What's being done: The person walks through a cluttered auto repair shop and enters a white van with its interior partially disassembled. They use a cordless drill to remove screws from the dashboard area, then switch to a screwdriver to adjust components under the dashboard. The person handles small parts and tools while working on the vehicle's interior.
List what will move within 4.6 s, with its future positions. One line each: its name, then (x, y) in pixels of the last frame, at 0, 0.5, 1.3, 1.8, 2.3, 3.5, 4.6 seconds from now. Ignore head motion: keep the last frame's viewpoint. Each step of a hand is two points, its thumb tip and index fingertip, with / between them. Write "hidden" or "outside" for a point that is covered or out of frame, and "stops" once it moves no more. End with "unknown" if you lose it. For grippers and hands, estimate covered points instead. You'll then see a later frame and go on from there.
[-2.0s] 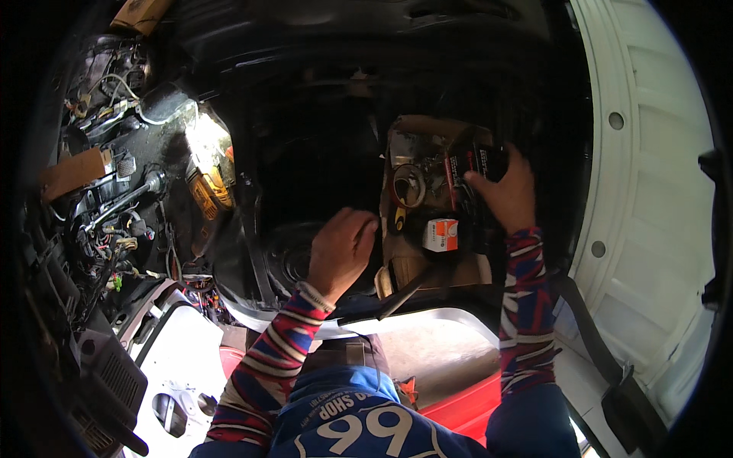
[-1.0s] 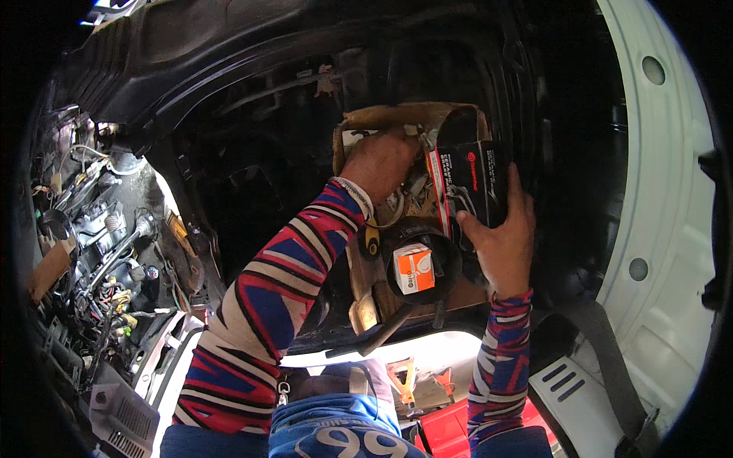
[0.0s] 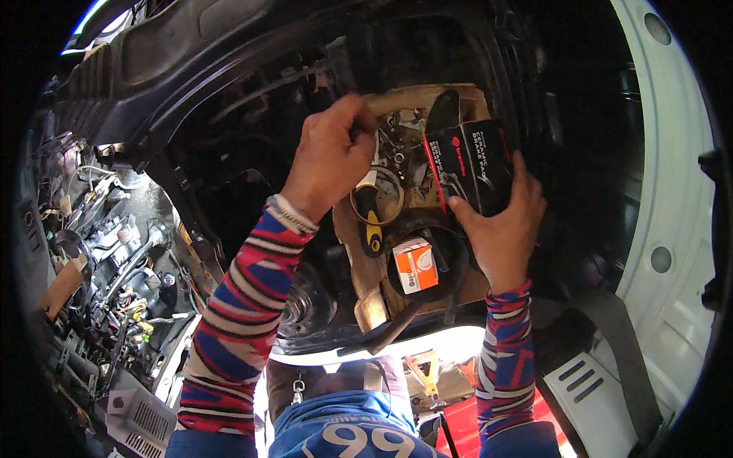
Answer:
black and red brake pad box: (470, 167) (470, 167) (468, 168) (469, 169) (446, 183) (446, 183) hidden
small metal screw: hidden hidden hidden (378, 168) (352, 349) outside (443, 423)
left hand: (363, 133)/(370, 121) (359, 203)/(360, 157) (370, 146)/(364, 153) (373, 163)/(370, 174) (345, 358)/(352, 345) outside (337, 404)/(328, 396)
right hand: (462, 201)/(519, 154) (462, 201)/(519, 154) (458, 199)/(515, 150) (463, 195)/(513, 152) (364, 357)/(362, 346) outside (444, 421)/(445, 419)

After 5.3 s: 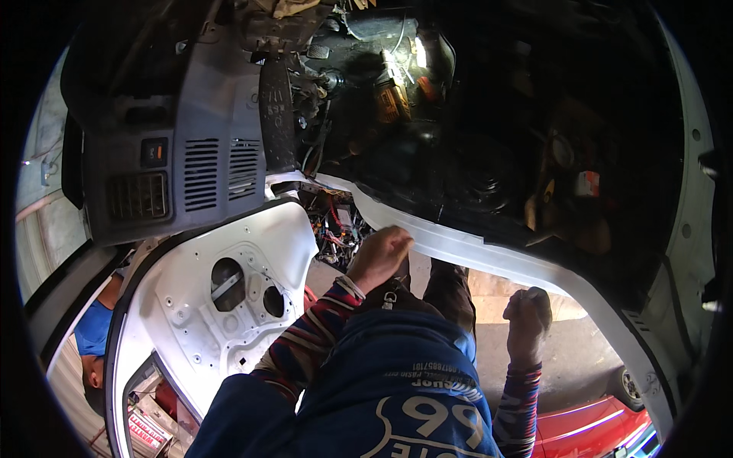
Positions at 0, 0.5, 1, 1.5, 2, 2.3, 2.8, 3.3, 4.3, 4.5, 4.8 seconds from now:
small metal screw: hidden hidden hidden hidden (367, 101) (362, 99) (344, 101) (336, 104) (331, 98) (332, 95) hidden
orange-handled screwdriver: hidden hidden (284, 164) (310, 156) (339, 134) (338, 130) (334, 110) (344, 98) (330, 86) stops
left hand: (410, 242)/(405, 240) (307, 174)/(308, 174) (316, 173)/(305, 166) (311, 174)/(305, 170) (330, 154)/(326, 142) (329, 148)/(325, 138) (329, 124)/(321, 115) (336, 112)/(334, 104) (320, 93)/(325, 84) (331, 81)/(335, 78) (341, 78)/(336, 75)
right hand: (526, 299)/(527, 295) (402, 197)/(398, 187) (338, 130)/(335, 129) (372, 101)/(369, 103) (376, 99)/(369, 101) (370, 100)/(364, 98) (346, 101)/(344, 99) (342, 103)/(338, 103) (335, 100)/(332, 98) (338, 94)/(331, 92) (341, 87)/(333, 86)

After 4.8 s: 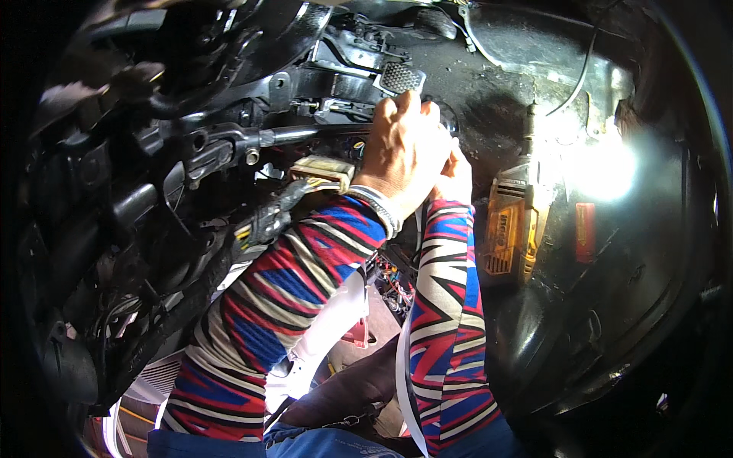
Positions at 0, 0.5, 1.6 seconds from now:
left hand: (438, 145)/(432, 133) (420, 138)/(403, 136) (411, 135)/(408, 134)

